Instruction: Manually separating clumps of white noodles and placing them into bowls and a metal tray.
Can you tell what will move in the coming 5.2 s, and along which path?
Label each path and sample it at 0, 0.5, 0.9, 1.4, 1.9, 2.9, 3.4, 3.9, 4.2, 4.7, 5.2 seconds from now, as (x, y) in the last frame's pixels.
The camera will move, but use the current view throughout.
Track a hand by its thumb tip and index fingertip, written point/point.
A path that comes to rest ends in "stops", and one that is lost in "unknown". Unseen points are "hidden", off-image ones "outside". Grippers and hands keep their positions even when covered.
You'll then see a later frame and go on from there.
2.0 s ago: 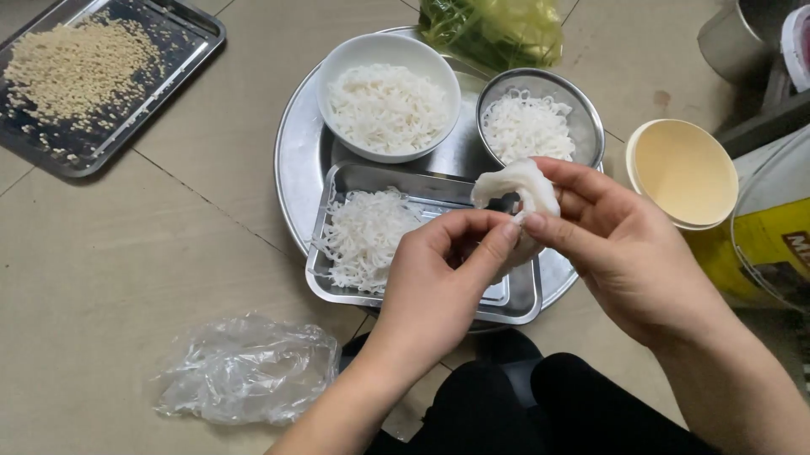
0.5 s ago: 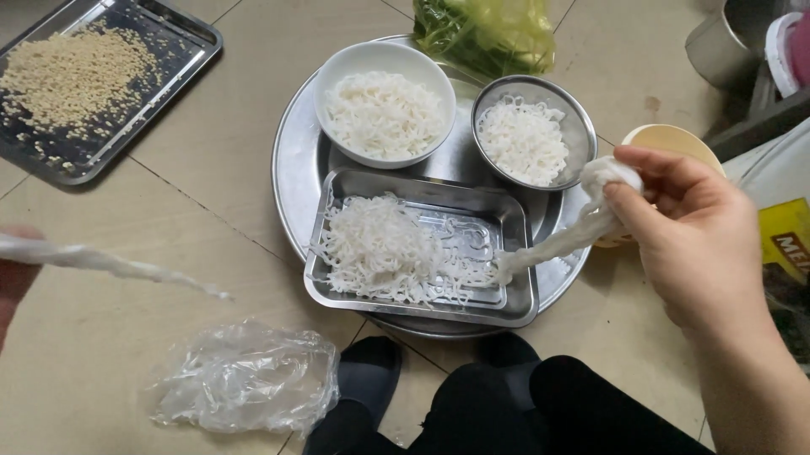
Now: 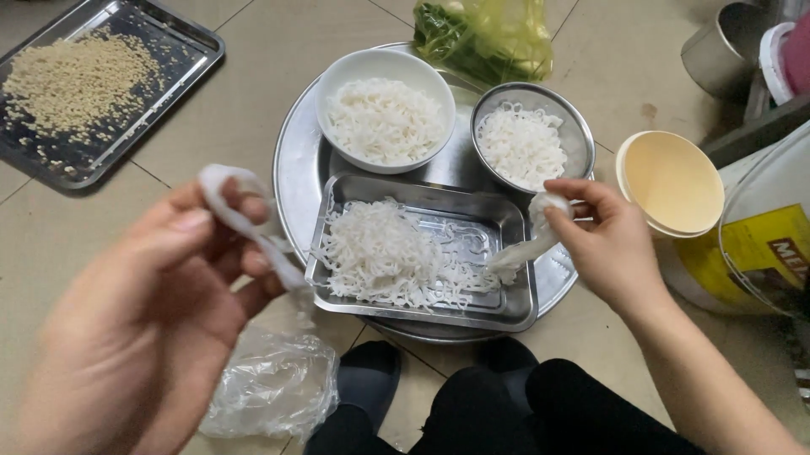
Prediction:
clump of white noodles: (537, 230) (490, 255) (498, 260) stops
thin bunch of white noodle strands: (251, 227) (447, 237) (464, 250) (469, 246) (462, 260) (421, 253) (464, 267) (461, 271) (411, 258) (425, 260) (483, 274)
left hand: (191, 214)/(231, 189) (441, 236)/(449, 212) (456, 245)/(463, 223) (465, 260)/(463, 233) (431, 247)/(419, 226) (388, 223)/(370, 202) (462, 267)/(438, 256) (446, 269)/(425, 256) (297, 225)/(278, 217) (318, 244)/(328, 230) (485, 287)/(483, 287)
right hand: (548, 211)/(547, 189) (512, 240)/(507, 242) (479, 260)/(466, 257) (475, 267)/(473, 268) (511, 252)/(507, 258) (485, 271)/(485, 285) (479, 267)/(469, 268) (484, 273)/(479, 269) (533, 254)/(527, 255) (521, 246)/(522, 251) (494, 278)/(495, 287)

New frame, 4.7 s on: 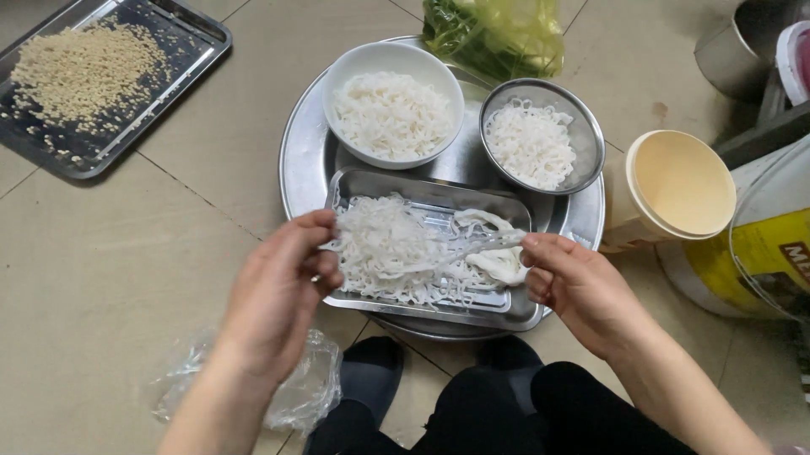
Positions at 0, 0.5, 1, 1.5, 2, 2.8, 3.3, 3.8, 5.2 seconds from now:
clump of white noodles: (499, 255) (499, 255) (499, 255) (499, 255) (499, 255) (499, 255) (495, 249) (542, 219) (517, 225)
thin bunch of white noodle strands: (430, 253) (489, 268) (450, 249) (331, 216) (302, 189) hidden hidden hidden hidden
left hand: (324, 235)/(334, 221) (490, 281)/(489, 281) (405, 234)/(405, 229) (188, 201)/(191, 203) (212, 151)/(225, 147) (414, 204)/(385, 178) (421, 291)/(410, 274) (493, 314)/(489, 309) (358, 189)/(370, 194)
right hand: (527, 241)/(528, 246) (500, 272)/(500, 281) (543, 247)/(537, 248) (608, 225)/(608, 234) (614, 185)/(610, 202) (421, 197)/(429, 203) (504, 278)/(511, 253) (577, 195)/(568, 209) (606, 223)/(590, 230)

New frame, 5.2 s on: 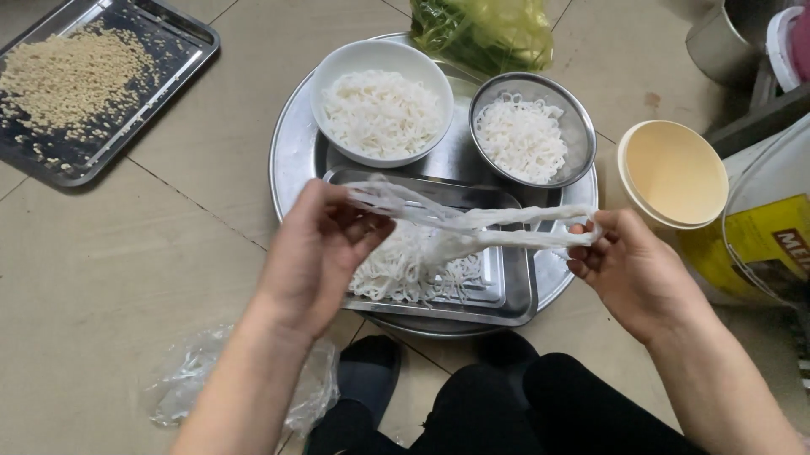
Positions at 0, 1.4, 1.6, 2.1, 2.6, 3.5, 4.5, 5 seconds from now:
clump of white noodles: (506, 225) (490, 264) stops
small bunch of white noodle strands: hidden (388, 267) (473, 234) (501, 228) (454, 209) (368, 193) (440, 246) (315, 208)
left hand: (346, 193)/(359, 197) (402, 225)/(410, 234) (474, 238)/(477, 244) (504, 232)/(507, 246) (399, 190)/(406, 197) (356, 191)/(361, 169) (437, 246)/(441, 253) (212, 188)/(242, 185)
right hand: (598, 219)/(583, 226) (537, 258)/(530, 259) (529, 245)/(509, 242) (519, 235)/(513, 239) (544, 222)/(544, 236) (526, 230)/(516, 232) (452, 250)/(448, 247) (500, 238)/(500, 245)

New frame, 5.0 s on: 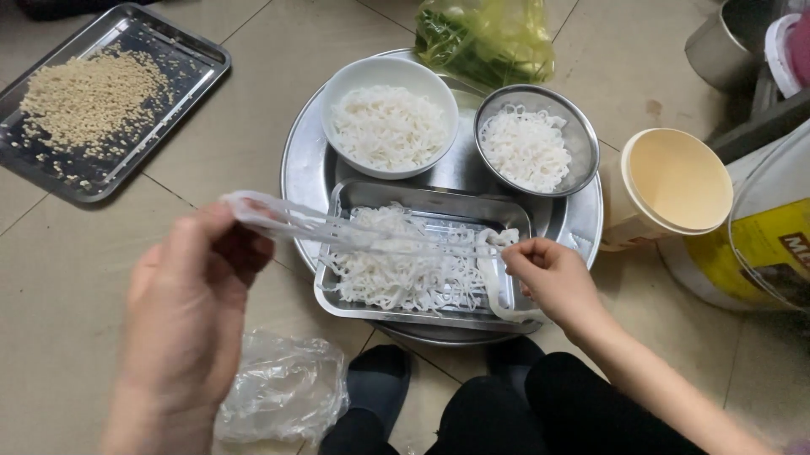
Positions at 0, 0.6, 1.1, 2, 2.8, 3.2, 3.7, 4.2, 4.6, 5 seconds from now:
small bunch of white noodle strands: (323, 227) (53, 209) (350, 223) (407, 252) (411, 251) (366, 237) (223, 206) (395, 187) (437, 218) (422, 214)
left hand: (225, 213)/(253, 209) outside (299, 232)/(307, 208) (405, 261)/(412, 249) (370, 251)/(373, 251) (234, 232)/(239, 230) (219, 202)/(221, 204) (343, 155)/(346, 138) (393, 219)/(413, 165) (371, 249)/(420, 198)
right hand: (505, 253)/(505, 260) (529, 264)/(528, 269) (482, 205)/(486, 202) (419, 255)/(414, 260) (475, 231)/(476, 246) (552, 245)/(547, 256) (582, 245)/(572, 252) (541, 170)/(542, 171) (466, 187)/(462, 183) (458, 199)/(450, 191)

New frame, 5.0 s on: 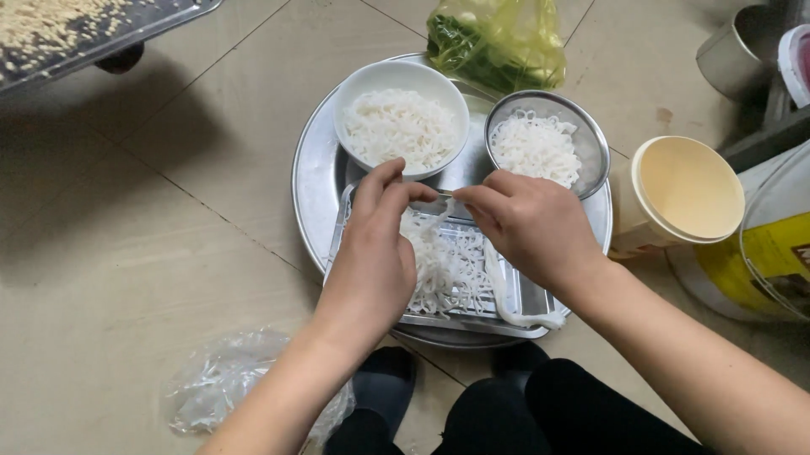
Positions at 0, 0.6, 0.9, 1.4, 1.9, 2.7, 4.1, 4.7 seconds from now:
clump of white noodles: (504, 293) (504, 293) (503, 275) (503, 278) (505, 269) (550, 275) (632, 287) (608, 260)
left hand: (383, 251)/(432, 201) (386, 273)/(384, 272) (350, 309)/(348, 286) (353, 344)/(360, 324) (440, 314)/(455, 306) (546, 282)/(545, 283) (122, 186)/(136, 191) (359, 221)/(375, 205)
right hand: (469, 203)/(461, 194) (477, 250)/(479, 245) (502, 282)/(517, 292) (512, 282)/(516, 293) (502, 276)/(510, 259) (567, 274)/(548, 258) (640, 236)/(638, 235) (633, 233)/(627, 229)

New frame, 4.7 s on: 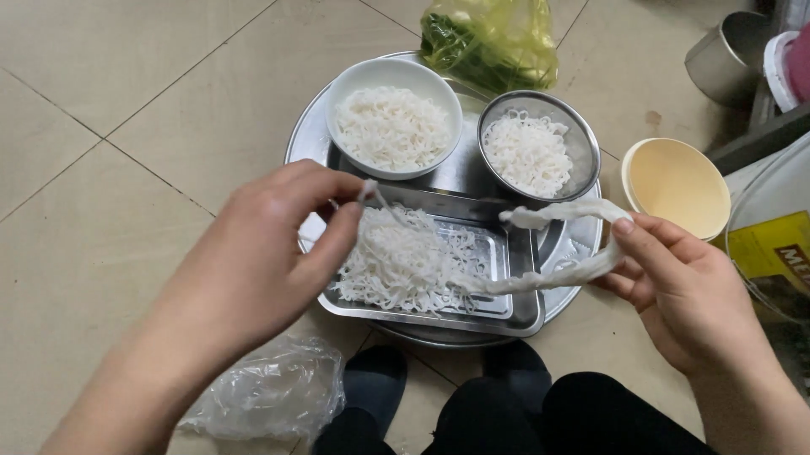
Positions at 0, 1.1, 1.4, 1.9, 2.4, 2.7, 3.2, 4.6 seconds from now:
clump of white noodles: (600, 250) (548, 265) (550, 268) (580, 258) (595, 255) (599, 251) (596, 253) (604, 225)
left hand: (354, 212)/(369, 197) (511, 290)/(524, 265) (493, 287)/(501, 280) (294, 249)/(302, 244) (146, 196)/(155, 199) (123, 206)/(130, 206) (266, 202)/(284, 186) (529, 289)/(527, 288)
right hand: (624, 228)/(618, 224) (575, 254)/(551, 236) (578, 253)/(556, 235) (613, 234)/(598, 221) (635, 228)/(623, 215) (642, 225)/(634, 213) (632, 226)/(622, 214) (659, 214)/(657, 196)

